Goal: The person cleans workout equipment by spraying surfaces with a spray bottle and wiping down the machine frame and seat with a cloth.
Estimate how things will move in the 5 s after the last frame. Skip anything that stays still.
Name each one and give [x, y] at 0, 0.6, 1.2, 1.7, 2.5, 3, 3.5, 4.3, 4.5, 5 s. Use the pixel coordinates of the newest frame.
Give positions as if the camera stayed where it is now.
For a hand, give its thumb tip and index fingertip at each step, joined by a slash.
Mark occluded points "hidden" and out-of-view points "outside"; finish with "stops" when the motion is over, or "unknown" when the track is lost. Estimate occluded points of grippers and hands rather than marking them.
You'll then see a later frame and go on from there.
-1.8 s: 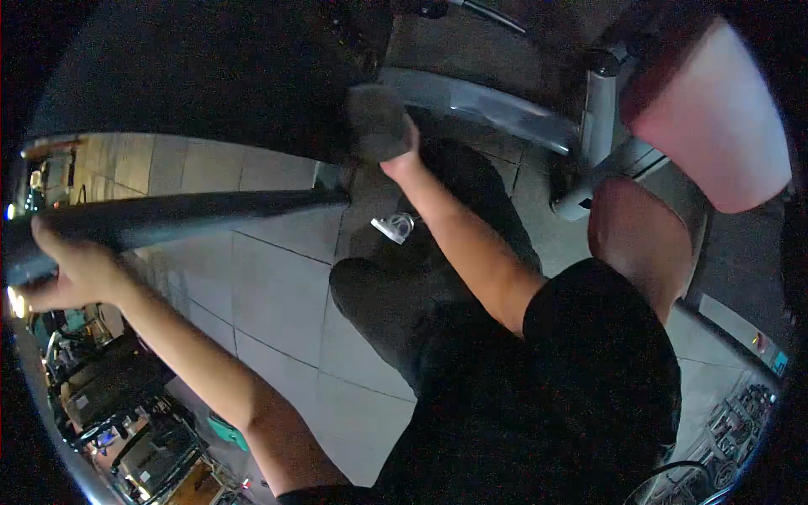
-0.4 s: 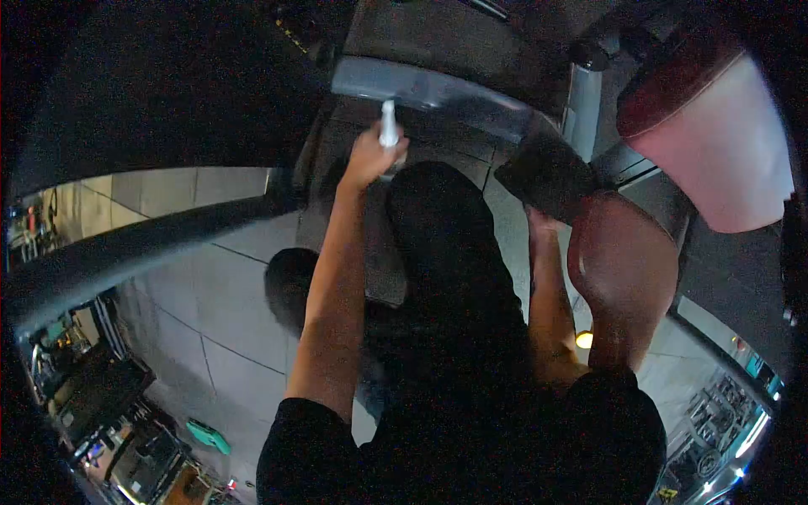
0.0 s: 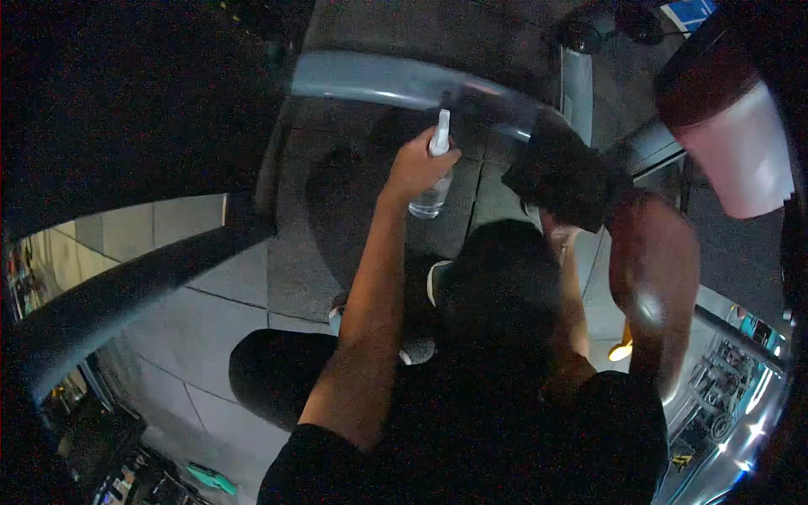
clear spray bottle with white trigger: [436, 168] [423, 166] [372, 193] [343, 219] [401, 258] [396, 215] [419, 238] [414, 221] [410, 232] [423, 256]
dark gray cleaning cloth: [562, 174] [559, 211] [517, 128] [388, 94] [528, 115] [346, 78] [467, 102] [338, 79] [333, 71] [403, 94]
left hand: [460, 153]/[448, 142] [441, 153]/[429, 138] [378, 201]/[365, 171] [349, 213]/[343, 172] [395, 249]/[397, 199] [374, 229]/[372, 166] [386, 261]/[393, 189] [378, 244]/[384, 174] [378, 250]/[376, 189] [394, 276]/[392, 219]
right hand: [583, 202]/[565, 180] [588, 229]/[577, 203] [497, 154]/[511, 120] [392, 119]/[382, 72] [524, 111]/[540, 102] [311, 104]/[321, 67] [471, 133]/[469, 90] [338, 93]/[341, 48] [316, 90]/[349, 72] [400, 110]/[416, 67]

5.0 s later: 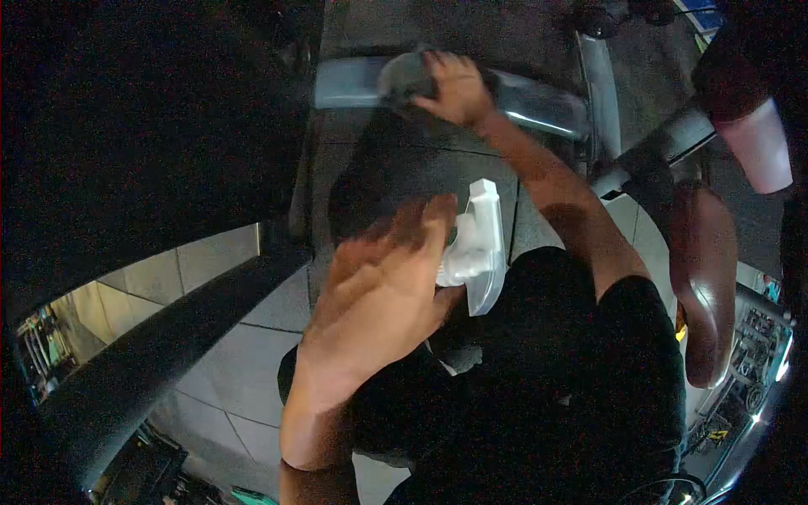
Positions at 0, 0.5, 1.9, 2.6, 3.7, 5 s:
clear spray bottle with white trigger: [473, 252] [461, 264] [416, 268] [404, 275] [431, 274] [382, 265]
dark gray cleaning cloth: [419, 82] [539, 93] [446, 73] [386, 65] [376, 57] [334, 85]
left hand: [443, 278]/[436, 212] [438, 288]/[444, 213] [393, 300]/[406, 209] [381, 305]/[381, 218] [412, 295]/[403, 230] [364, 302]/[361, 218]
right hand: [419, 100]/[430, 53] [534, 76]/[554, 73] [422, 54]/[446, 57] [362, 59]/[389, 56] [358, 83]/[387, 45] [315, 99]/[305, 72]

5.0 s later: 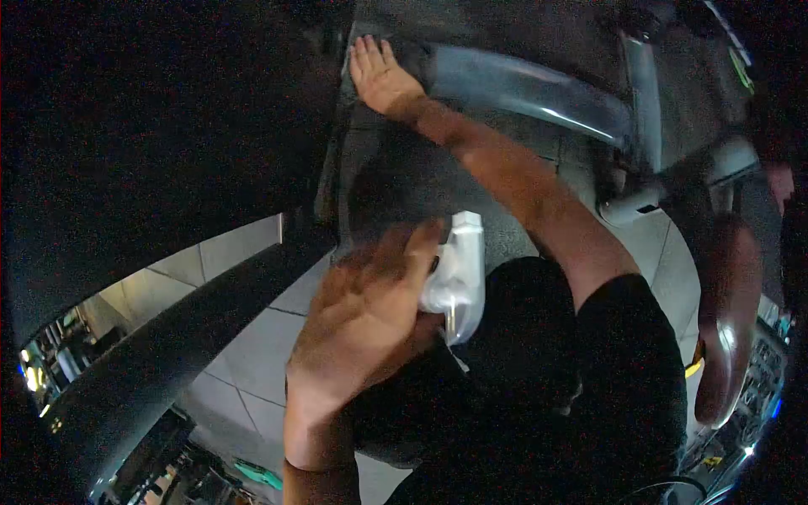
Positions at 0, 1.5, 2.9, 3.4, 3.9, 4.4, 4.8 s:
clear spray bottle with white trigger: [454, 282] [475, 316] [474, 348] [469, 313] [472, 325] [488, 317] [567, 306]
dark gray cleaning cloth: [385, 66] [507, 73] [577, 111] [376, 70] [534, 87] [592, 154] [581, 187]
left hand: [428, 317]/[437, 230] [434, 336]/[451, 251] [431, 359]/[448, 280] [426, 337]/[433, 261] [436, 347]/[459, 264] [482, 319]/[510, 261] [585, 314]/[609, 272]
right hand: [363, 78]/[354, 49] [490, 79]/[522, 56] [558, 114]/[585, 84] [361, 92]/[354, 50] [511, 107]/[538, 62] [594, 158]/[595, 139] [620, 195]/[596, 178]

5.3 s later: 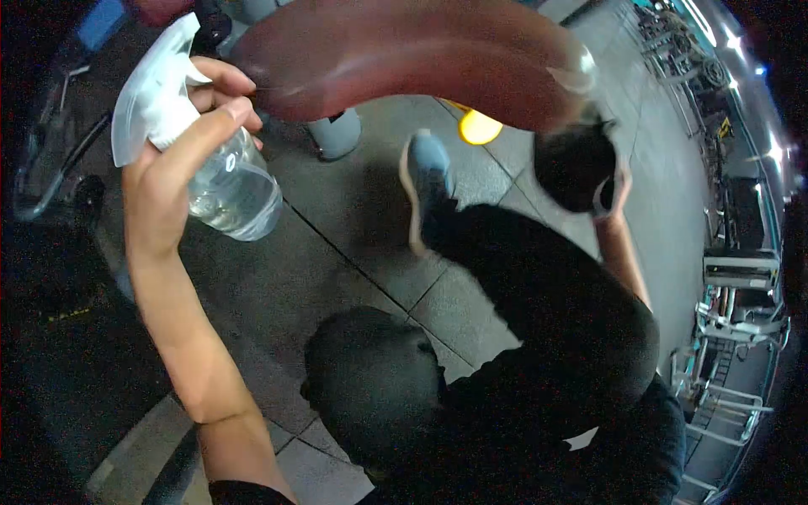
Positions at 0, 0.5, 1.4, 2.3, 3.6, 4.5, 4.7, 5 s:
clear spray bottle with white trigger: [202, 151] [146, 358] [228, 470] [229, 494] [225, 492] outside [222, 490] [215, 484]
dark gray cleaning cloth: [574, 164] [597, 69] [546, 111] [176, 234] [192, 230] [297, 113] [299, 122] [334, 136]
left hand: [233, 106]/[238, 82] [198, 248]/[159, 202] [205, 414]/[208, 408] [216, 470]/[213, 460] [218, 471]/[209, 456] [195, 475]/[178, 449] [201, 460]/[190, 438] [201, 454]/[190, 434]
right hand: [615, 157]/[595, 144] [647, 92]/[626, 59] [609, 111]/[572, 82] [154, 271]/[143, 190] [162, 271]/[164, 191] [277, 111]/[273, 108] [282, 134]/[349, 91] [315, 117]/[358, 123]

